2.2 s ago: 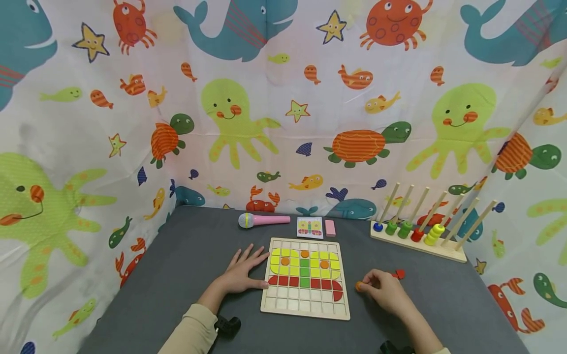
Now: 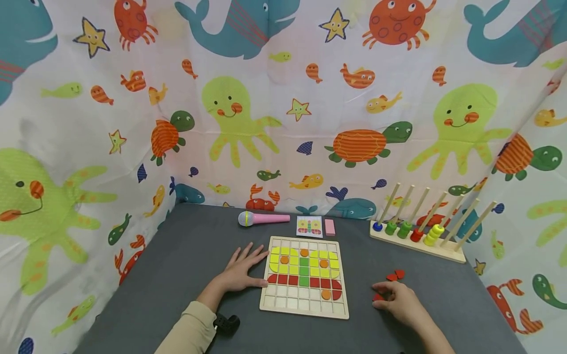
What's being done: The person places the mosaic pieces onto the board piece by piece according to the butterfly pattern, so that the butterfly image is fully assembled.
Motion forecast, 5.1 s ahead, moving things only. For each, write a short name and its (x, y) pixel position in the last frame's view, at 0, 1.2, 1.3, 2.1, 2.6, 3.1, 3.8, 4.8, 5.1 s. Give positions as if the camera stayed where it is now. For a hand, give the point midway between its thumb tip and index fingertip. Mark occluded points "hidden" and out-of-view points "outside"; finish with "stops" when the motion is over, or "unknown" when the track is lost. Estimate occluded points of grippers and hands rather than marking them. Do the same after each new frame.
red quarter-circle mosaic piece: (378, 297) (321, 293) (317, 294) stops
blue semicircle mosaic piece: (389, 283) (389, 283) (389, 283) (389, 283) (388, 283) (388, 282) (385, 283) (314, 286) (303, 290)
right hand: (372, 294) (321, 288) (318, 289) (325, 283) (362, 276) (392, 277) (386, 281) (317, 285) (305, 290)

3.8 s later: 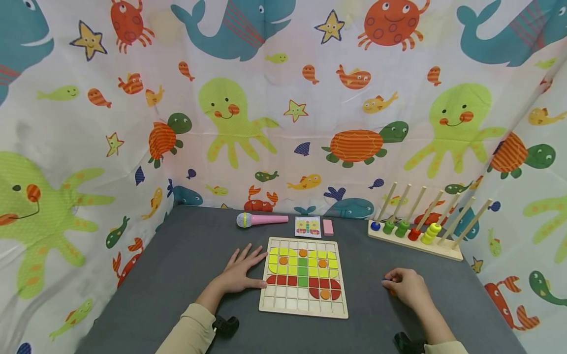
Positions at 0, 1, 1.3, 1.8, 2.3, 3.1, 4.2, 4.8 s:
blue semicircle mosaic piece: (384, 282) (313, 286) (302, 291) stops
red quarter-circle mosaic piece: (398, 272) (398, 272) (398, 272) (398, 272) (398, 272) (398, 273) (381, 266) (323, 268)
right hand: (385, 280) (316, 285) (304, 290) (308, 283) (338, 266) (397, 271) (378, 263) (322, 268)

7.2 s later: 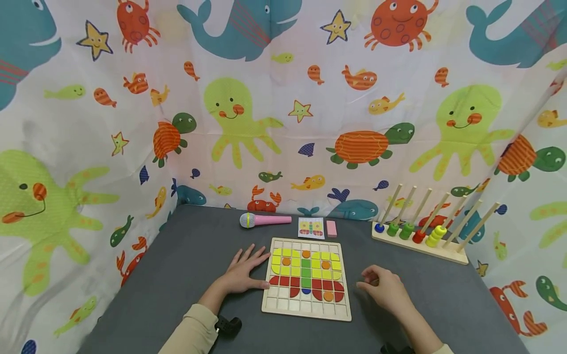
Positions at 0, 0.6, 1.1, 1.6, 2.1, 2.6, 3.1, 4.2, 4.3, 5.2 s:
orange round mosaic piece: (399, 294) (399, 294) (389, 288) (342, 273) (293, 291) (283, 292) stops
red quarter-circle mosaic piece: (392, 278) (392, 278) (392, 278) (392, 278) (392, 278) (392, 278) (392, 278) (379, 272) (370, 270) (300, 276)
right hand: (361, 279) (400, 293) (389, 287) (342, 272) (296, 286) (286, 285) (322, 262) (379, 274) (370, 272) (301, 274)

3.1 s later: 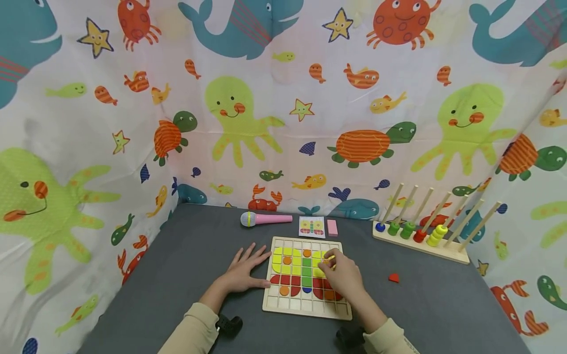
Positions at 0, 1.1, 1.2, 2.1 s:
red quarter-circle mosaic piece: (393, 277) (380, 271) (371, 269) (301, 275)
right hand: (323, 261) (380, 273) (371, 271) (302, 273)

